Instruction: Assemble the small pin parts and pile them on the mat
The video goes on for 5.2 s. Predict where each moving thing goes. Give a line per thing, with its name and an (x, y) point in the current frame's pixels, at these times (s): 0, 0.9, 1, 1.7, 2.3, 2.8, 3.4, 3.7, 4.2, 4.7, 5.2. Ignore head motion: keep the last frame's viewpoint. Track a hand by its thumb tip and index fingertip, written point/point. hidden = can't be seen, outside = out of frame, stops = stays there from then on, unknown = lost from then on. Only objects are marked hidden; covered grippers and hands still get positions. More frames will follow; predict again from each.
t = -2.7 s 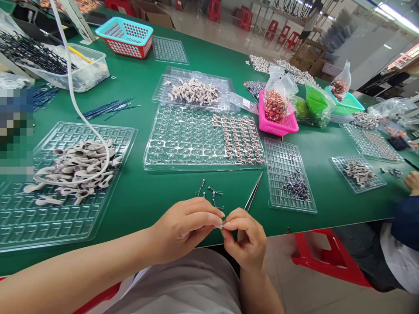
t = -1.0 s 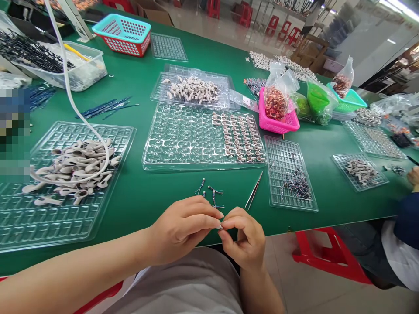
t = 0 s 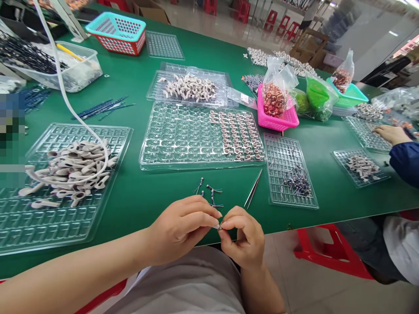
white plastic earbud shell: (217, 226) (216, 227) (216, 227) (215, 224) (211, 220) (211, 219) (209, 220) (208, 221) (210, 221) (203, 220) (202, 219)
left hand: (213, 222)/(221, 228) (211, 224)/(219, 230) (211, 224)/(219, 230) (212, 222)/(224, 223) (213, 221)/(220, 222) (212, 223)/(221, 222) (210, 221)/(218, 224) (209, 220)/(217, 226) (211, 221)/(217, 224) (209, 223)/(209, 234) (212, 222)/(209, 234)
right hand: (221, 229)/(222, 230) (219, 230)/(220, 232) (220, 230)/(220, 233) (224, 227)/(225, 229) (223, 225)/(223, 221) (224, 222)/(221, 221) (224, 222)/(220, 221) (224, 222)/(220, 221) (224, 223)/(222, 224) (222, 222)/(219, 222) (221, 222)/(217, 219)

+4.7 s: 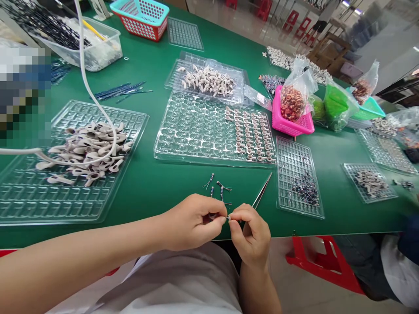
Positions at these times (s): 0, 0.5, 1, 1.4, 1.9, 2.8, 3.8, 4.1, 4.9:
white plastic earbud shell: (213, 216) (213, 215) (213, 215) (212, 215) (213, 215) (222, 216) (226, 211) stops
left hand: (220, 220)/(218, 231) (223, 219)/(219, 230) (223, 218)/(219, 230) (222, 218)/(218, 231) (226, 221)/(222, 231) (226, 220)/(234, 214) (227, 215)/(233, 207) (226, 212)/(231, 212) (224, 213)/(229, 212)

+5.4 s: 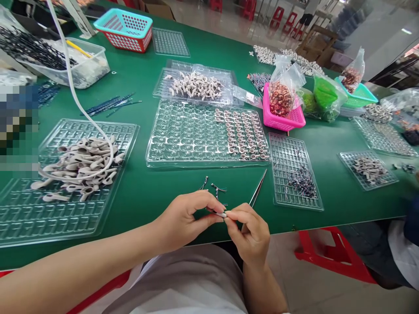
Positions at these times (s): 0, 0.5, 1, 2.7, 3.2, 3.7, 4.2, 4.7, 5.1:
white plastic earbud shell: hidden hidden hidden hidden hidden hidden hidden (204, 181) (209, 193)
small dark wired pin: (217, 202) (217, 202) (217, 202) (217, 202) (217, 202) (217, 202) (217, 202) (214, 203) (232, 204)
tiny rose-gold cap: hidden hidden hidden hidden hidden (225, 123) (217, 179) (210, 187) (222, 200)
left hand: (220, 217)/(222, 215) (221, 217)/(223, 216) (223, 214)/(223, 212) (112, 147)/(114, 141) (222, 119)/(221, 114) (227, 122)/(223, 120) (215, 184)/(219, 183) (210, 184)/(210, 181) (213, 200)/(222, 202)

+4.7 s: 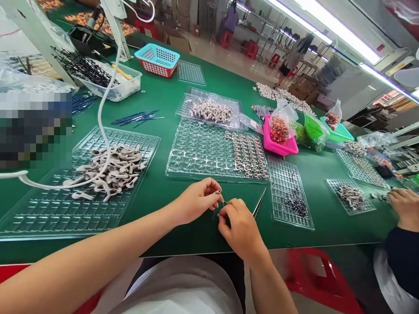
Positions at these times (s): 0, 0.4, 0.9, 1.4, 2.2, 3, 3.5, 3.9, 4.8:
white plastic earbud shell: (216, 193) (221, 204) (222, 210) (219, 211) (219, 210) (219, 210) (220, 209) (220, 212) (218, 215)
small dark wired pin: (219, 215) (238, 216) (239, 214) (234, 221) (233, 222) (234, 223) (234, 222) (236, 227) (236, 229)
tiny rose-gold cap: (221, 199) (231, 211) (238, 216) (234, 221) (234, 222) (235, 225) (235, 224) (237, 228) (238, 228)
left hand: (222, 196)/(221, 193) (225, 210)/(231, 213) (239, 221)/(235, 223) (235, 224)/(228, 228) (237, 221)/(225, 226) (237, 221)/(226, 226) (239, 222)/(226, 223) (236, 224)/(226, 229) (234, 229)/(225, 234)
right hand: (226, 215)/(222, 219) (243, 215)/(241, 210) (241, 215)/(239, 215) (238, 226)/(237, 222) (235, 227)/(236, 224) (236, 229)/(237, 226) (236, 228)/(236, 226) (238, 231)/(239, 227) (238, 231)/(240, 227)

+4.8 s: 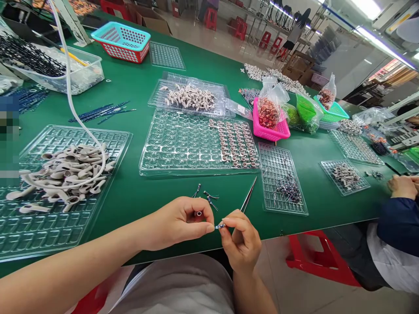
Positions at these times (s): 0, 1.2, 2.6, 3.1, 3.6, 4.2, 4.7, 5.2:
white plastic earbud shell: (198, 214) (198, 210) (208, 206) (210, 206) (213, 209) (214, 212) (214, 211) (216, 215)
small dark wired pin: (219, 227) (222, 223) (224, 209) (223, 209) (218, 211) (217, 212) (219, 212) (221, 215)
tiny rose-gold cap: (222, 225) (226, 224) (230, 212) (228, 212) hidden hidden hidden hidden
left hand: (215, 228)/(207, 234) (215, 224)/(207, 228) (211, 209)/(220, 207) (212, 210)/(220, 206) (205, 210)/(221, 203) (201, 214)/(223, 205) (211, 214)/(217, 211) (211, 216)/(218, 215)
right hand: (223, 228)/(224, 224) (228, 226)/(227, 226) (231, 219)/(230, 217) (229, 218)/(227, 217) (222, 218)/(219, 217) (220, 217)/(215, 212) (222, 219)/(219, 214) (222, 222)/(220, 217)

